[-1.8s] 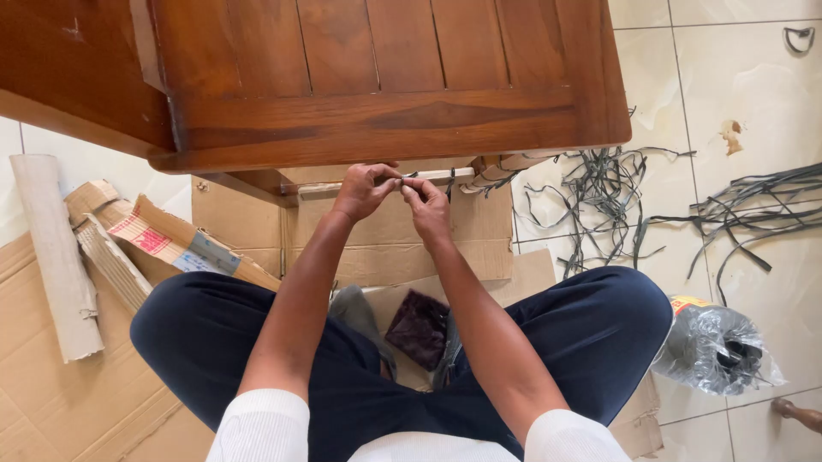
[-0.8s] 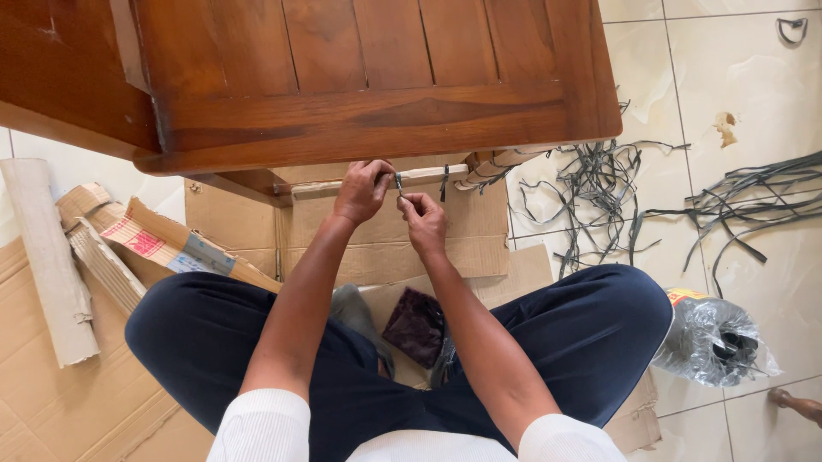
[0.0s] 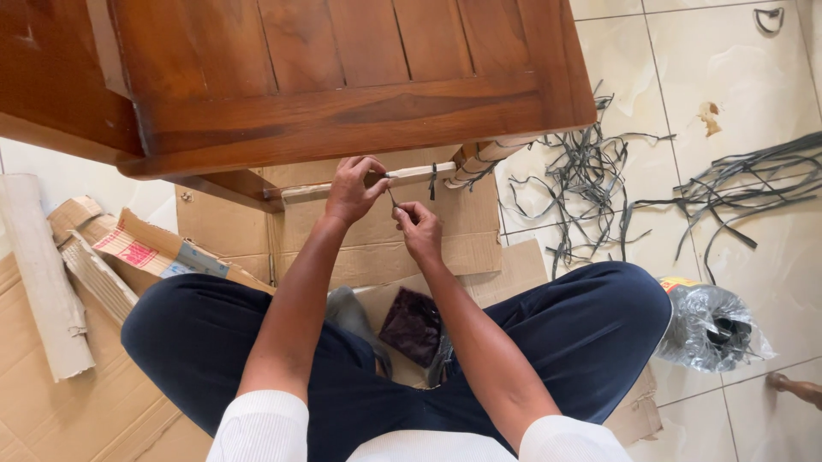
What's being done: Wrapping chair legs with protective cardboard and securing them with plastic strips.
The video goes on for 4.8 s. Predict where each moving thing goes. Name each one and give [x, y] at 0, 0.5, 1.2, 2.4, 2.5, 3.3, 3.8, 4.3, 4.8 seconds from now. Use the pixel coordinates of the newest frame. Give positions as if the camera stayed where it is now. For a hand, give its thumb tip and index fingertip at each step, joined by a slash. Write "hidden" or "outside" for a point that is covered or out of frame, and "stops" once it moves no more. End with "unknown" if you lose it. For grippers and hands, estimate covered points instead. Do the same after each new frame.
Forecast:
black plastic strip: [389, 190] [387, 187] [384, 174] stops
black plastic strip: hidden hidden [525, 190] [543, 185] [539, 184] [458, 233] [463, 228] [472, 211] [418, 219]
left hand: [387, 180]/[379, 172] [393, 177]/[386, 167] [474, 258]/[483, 241] [457, 273]/[467, 245] [460, 267]/[468, 244] [457, 202]/[458, 210] [437, 190]/[444, 193] [459, 205]/[465, 211] [408, 198]/[417, 201]
right hand: [397, 209]/[396, 209] [425, 226]/[424, 225] [480, 232]/[481, 230] [533, 213]/[534, 211] [526, 214]/[530, 213] [457, 253]/[456, 263] [486, 234]/[484, 237] [486, 215]/[475, 218] [427, 222]/[418, 232]

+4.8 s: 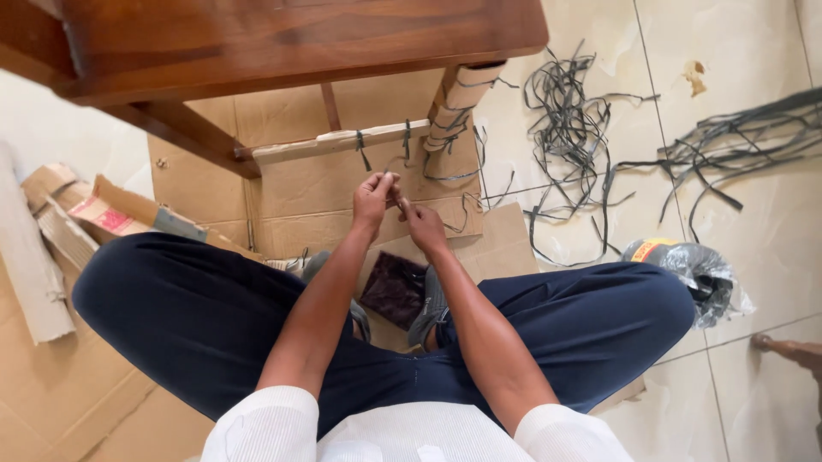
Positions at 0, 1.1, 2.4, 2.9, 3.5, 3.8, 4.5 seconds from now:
black plastic strip: [398, 196] [343, 183] [329, 187] [328, 161] [321, 131] [323, 133] [320, 140]
left hand: [388, 175]/[397, 178] [319, 158]/[306, 123] [318, 126]/[306, 128] [322, 126]/[304, 148] [317, 132]/[312, 130] [317, 133]/[317, 128] [315, 123]/[320, 134]
right hand: [407, 199]/[400, 210] [359, 185]/[360, 194] [332, 151]/[327, 145] [335, 171]/[329, 172] [327, 108]/[326, 112] [327, 113]/[332, 115] [340, 162]/[337, 164]

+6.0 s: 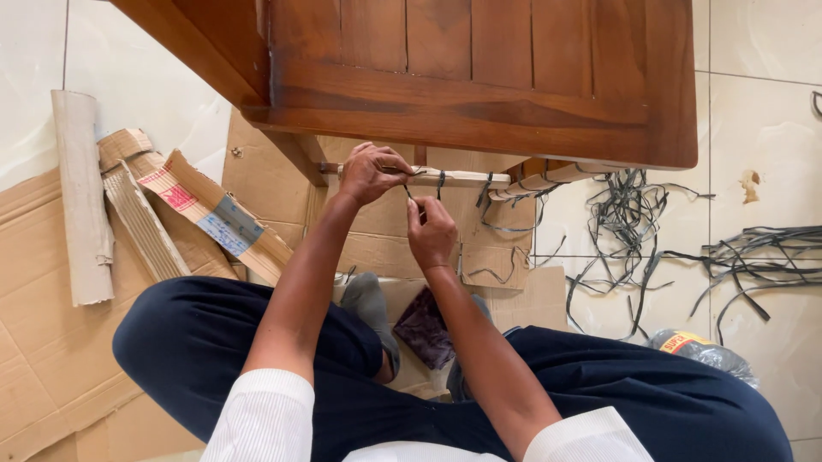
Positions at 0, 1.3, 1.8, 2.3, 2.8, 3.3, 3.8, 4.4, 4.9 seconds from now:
left hand: [410, 178]/[409, 174] [406, 174]/[405, 169] [403, 171]/[405, 166] [397, 168]/[400, 169] [406, 168]/[402, 166] [401, 156]/[391, 157] [398, 153]/[390, 157] [402, 161]/[393, 163] [407, 164]/[398, 165]
right hand: [411, 201]/[414, 206] [415, 170]/[424, 173] [406, 175]/[412, 172] [411, 177]/[409, 181] [414, 174]/[410, 175] [410, 179]/[410, 182] [408, 185]/[409, 189] [415, 182]/[411, 180] [405, 179]/[407, 170]

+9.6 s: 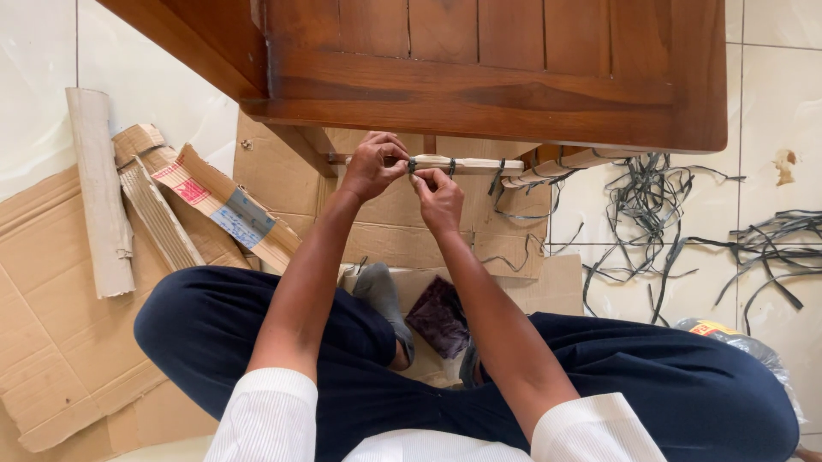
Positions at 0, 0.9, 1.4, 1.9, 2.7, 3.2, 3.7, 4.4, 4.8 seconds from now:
black plastic strip: [411, 166] [400, 149] stops
black plastic strip: hidden hidden hidden hidden [613, 240] [611, 240] [604, 242] [514, 220] [469, 223]
left hand: [404, 164]/[405, 159] [417, 155]/[405, 154] [405, 141]/[403, 144] [484, 240]/[483, 234] [499, 263]/[497, 259] [498, 259]/[498, 256] [497, 255]/[498, 251] [498, 213]/[496, 218] [469, 195]/[473, 204]
right hand: [413, 174]/[416, 174] [431, 214]/[431, 213] [464, 230]/[466, 229] [508, 235]/[509, 234] [568, 241]/[579, 239] [602, 258]/[603, 260] [601, 260]/[607, 261] [523, 234]/[526, 222] [469, 249]/[471, 252]

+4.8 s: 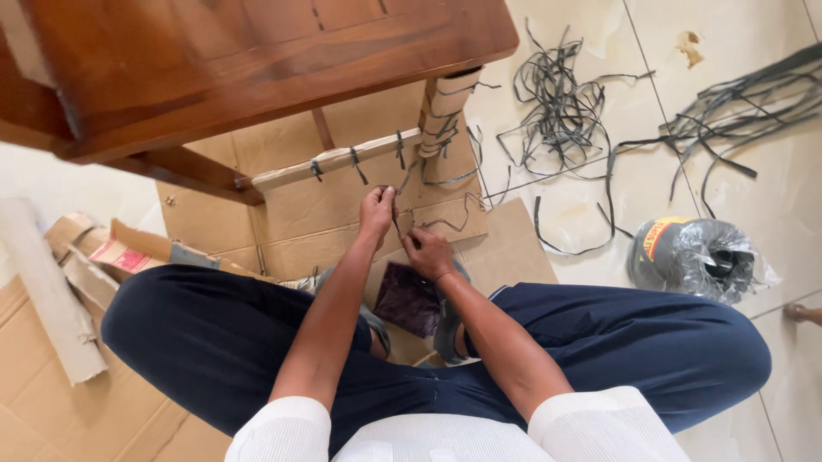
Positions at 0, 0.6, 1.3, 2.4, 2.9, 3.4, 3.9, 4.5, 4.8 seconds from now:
black plastic strip: [396, 213] [324, 200] [311, 193] [299, 215] [298, 219] [299, 217] [275, 190] [266, 183] [259, 175]
left hand: [391, 187]/[399, 194] [320, 205]/[322, 209] [279, 188]/[268, 175] [275, 167]/[260, 155] [266, 154]/[257, 145] [260, 151]/[264, 155] [255, 150]/[257, 153] [265, 157]/[263, 160] [269, 160]/[268, 162]
right hand: [402, 237]/[407, 239] [326, 209]/[327, 204] [328, 192]/[330, 195] [296, 177]/[292, 178] [285, 179]/[281, 175] [287, 179]/[280, 178] [288, 197]/[290, 196] [272, 200]/[270, 190] [264, 187]/[260, 181]

